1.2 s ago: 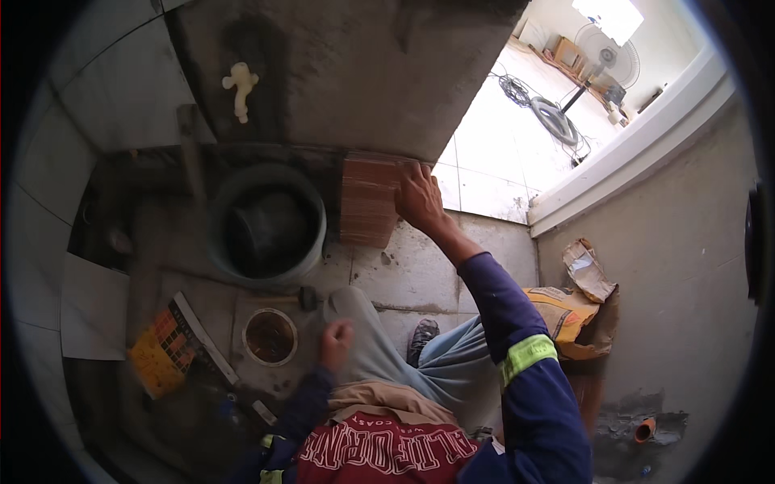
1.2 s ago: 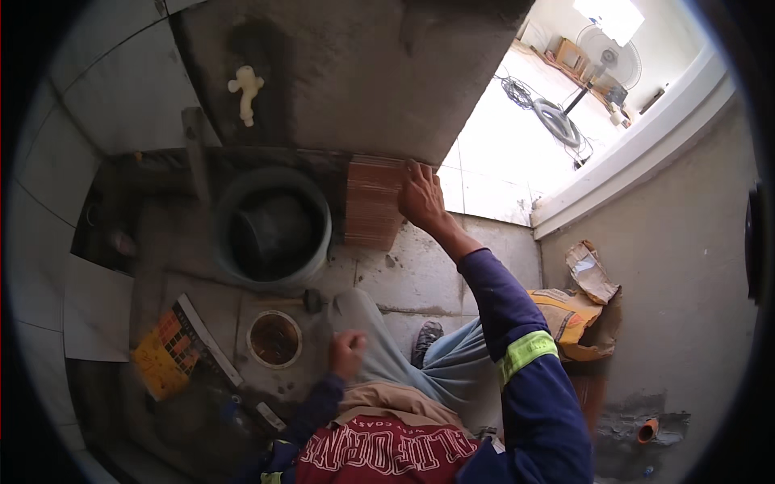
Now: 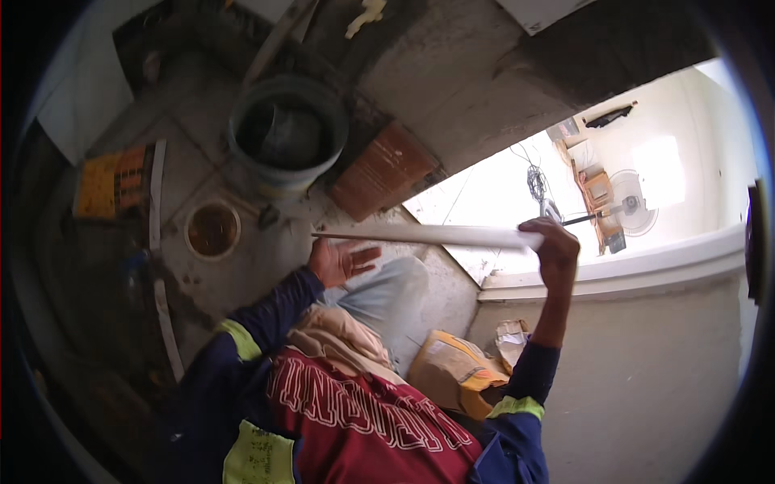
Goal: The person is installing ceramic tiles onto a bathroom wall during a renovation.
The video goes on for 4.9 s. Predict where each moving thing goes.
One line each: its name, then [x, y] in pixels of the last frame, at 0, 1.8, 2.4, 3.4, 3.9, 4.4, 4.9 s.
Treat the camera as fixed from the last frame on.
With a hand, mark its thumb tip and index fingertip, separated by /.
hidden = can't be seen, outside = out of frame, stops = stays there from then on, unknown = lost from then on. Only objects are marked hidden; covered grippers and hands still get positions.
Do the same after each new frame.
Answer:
white marble-look tile with brown back: [430, 235] [642, 140] [637, 61] [607, 42] [602, 38] [621, 27] [623, 32]
left hand: [323, 223]/[359, 236] [469, 123]/[475, 118] [595, 16]/[582, 6] outside outside outside outside
right hand: [527, 234]/[520, 226] [714, 180]/[692, 151] unknown

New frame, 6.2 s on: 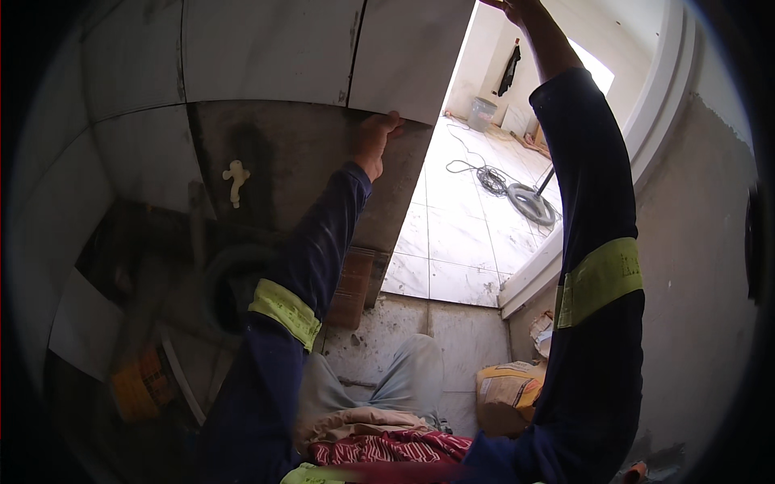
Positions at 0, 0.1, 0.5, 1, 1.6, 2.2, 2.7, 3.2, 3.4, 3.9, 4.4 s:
white marble-look tile with brown back: [407, 46] [406, 48] [412, 26] [414, 16] [468, 159] [445, 369] [433, 347] [424, 294] [382, 295] [340, 290] [341, 295]
left hand: [398, 114]/[399, 118] [396, 112]/[398, 115] [393, 114]/[396, 117] [391, 112]/[391, 116] [392, 211]/[396, 195] [380, 370]/[391, 380] [386, 361]/[382, 362] [338, 257]/[344, 242] [334, 248]/[340, 241] stops
right hand: outside outside outside outside [591, 110]/[587, 78] [500, 355]/[487, 332] [491, 329]/[500, 322] [461, 276]/[465, 272] [406, 275]/[407, 271] [348, 277]/[347, 269] [351, 264]/[347, 257]

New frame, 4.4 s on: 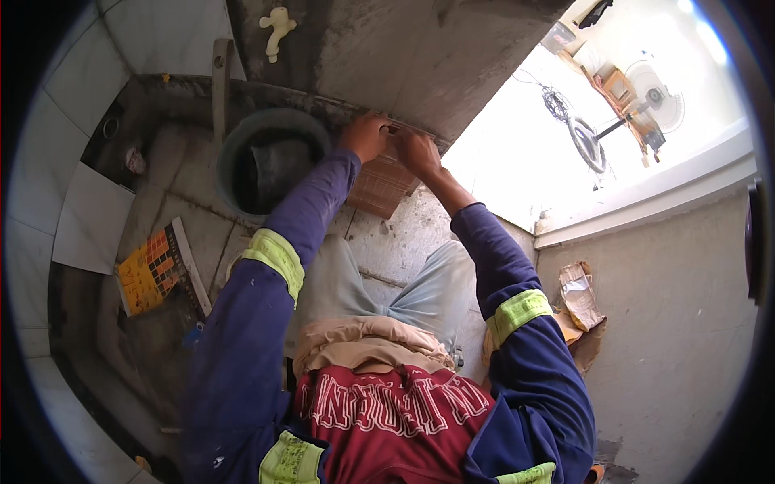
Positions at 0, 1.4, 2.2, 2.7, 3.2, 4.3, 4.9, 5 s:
white marble-look tile with brown back: hidden [399, 154] [537, 210] [505, 258] [472, 267] outside outside outside
left hand: [385, 131]/[388, 123] [375, 173]/[381, 158] [371, 131]/[379, 124] [438, 245]/[452, 260] [412, 303]/[426, 279] unknown
right hand: [400, 145]/[396, 137] [406, 152]/[412, 148] [588, 189]/[591, 187] [531, 295]/[527, 284] [548, 264]/[567, 256] unknown

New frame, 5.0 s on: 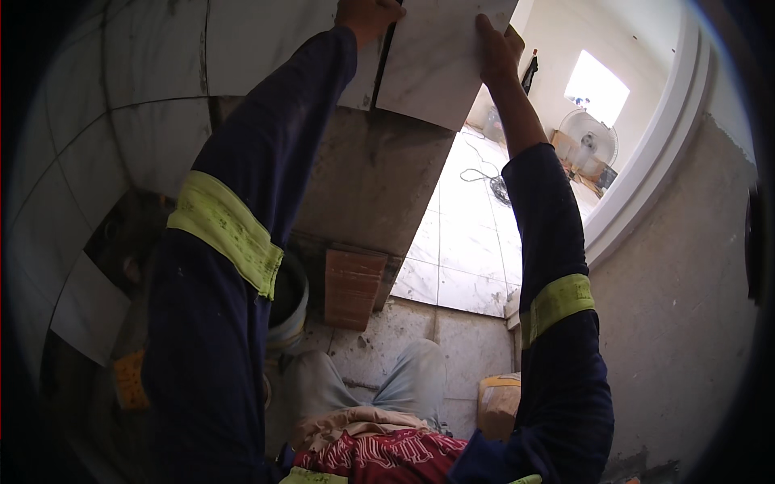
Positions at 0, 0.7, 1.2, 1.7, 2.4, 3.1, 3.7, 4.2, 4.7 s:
white marble-look tile with brown back: [434, 58] [413, 58] [433, 55] [442, 29] [430, 64] [438, 50] [445, 37] [445, 52] [439, 30]
left hand: [400, 10]/[393, 11] [372, 14]/[368, 13] [397, 14]/[387, 13] [394, 18]/[388, 19] [395, 20]/[386, 20] [343, 17]/[346, 24] [381, 113]/[384, 112] [381, 115]/[383, 114] [368, 115]/[372, 115]
right hand: [478, 18]/[481, 20] [466, 10]/[468, 13] [481, 21]/[491, 34] [483, 25]/[489, 38] [484, 23]/[488, 37] [484, 29]/[490, 43] [491, 26]/[494, 40] [491, 32]/[493, 42] [476, 25]/[486, 39]

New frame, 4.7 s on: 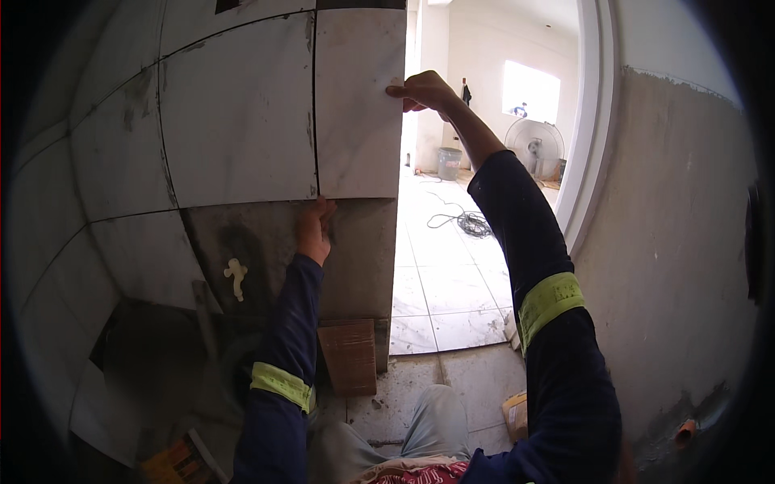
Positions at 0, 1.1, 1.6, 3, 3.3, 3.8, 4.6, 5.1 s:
white marble-look tile with brown back: [358, 104] [417, 245] [352, 352] [355, 362] [351, 384] [354, 423] [357, 438] [357, 436]
left hand: [320, 198]/[325, 197] [363, 310]/[357, 301] [329, 337]/[320, 326] [325, 333]/[318, 339] [331, 363]/[321, 371] [327, 408]/[321, 408] [324, 426]/[318, 423] [323, 425]/[319, 420]
right hand: [387, 89]/[400, 98] [446, 220]/[446, 216] [375, 356]/[376, 353] [377, 345]/[375, 337] [381, 332]/[378, 324] [378, 333]/[373, 318] [383, 424]/[383, 421] [382, 419]/[382, 418]

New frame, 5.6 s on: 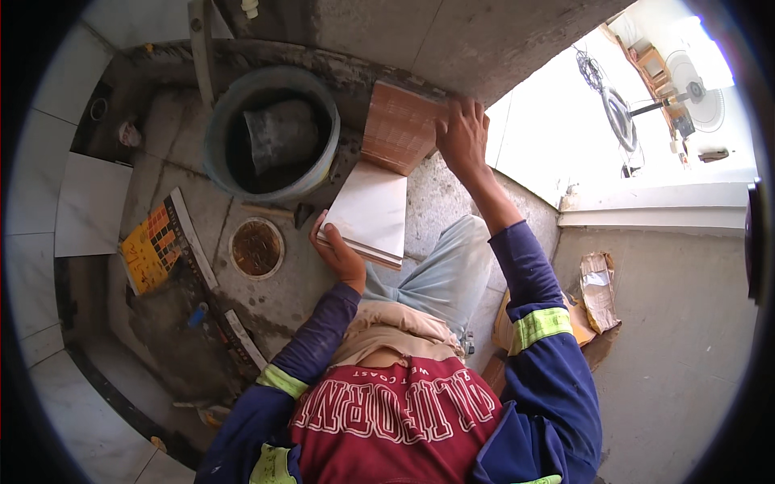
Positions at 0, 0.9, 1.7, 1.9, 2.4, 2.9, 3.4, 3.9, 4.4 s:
white marble-look tile with brown back: hidden hidden hidden hidden hidden hidden hidden [384, 150] [520, 155]
white marble-look tile with brown back: [361, 254] [357, 263] [359, 261] [359, 260] [359, 259] [359, 258] [365, 221] [382, 178] [403, 161]
white marble-look tile with brown back: [401, 127] [369, 203] [405, 118] [405, 118] hidden hidden hidden hidden hidden
white marble-look tile with brown back: hidden hidden [366, 214] [365, 207] [374, 168] [406, 134] [422, 127] stops
left hand: [327, 226]/[325, 215] [325, 236]/[318, 226] [325, 235]/[321, 222] [326, 231]/[322, 219] [323, 231]/[322, 216] [324, 230]/[322, 216] [330, 200]/[326, 184] [363, 156]/[344, 146] [393, 116]/[371, 121]
right hand: [442, 120]/[449, 104] [394, 244]/[401, 242] [391, 205]/[393, 177] [381, 256]/[377, 236] [412, 177]/[402, 165] [440, 103]/[433, 88] [378, 227]/[375, 195] [406, 150]/[405, 135] [576, 147]/[573, 139]

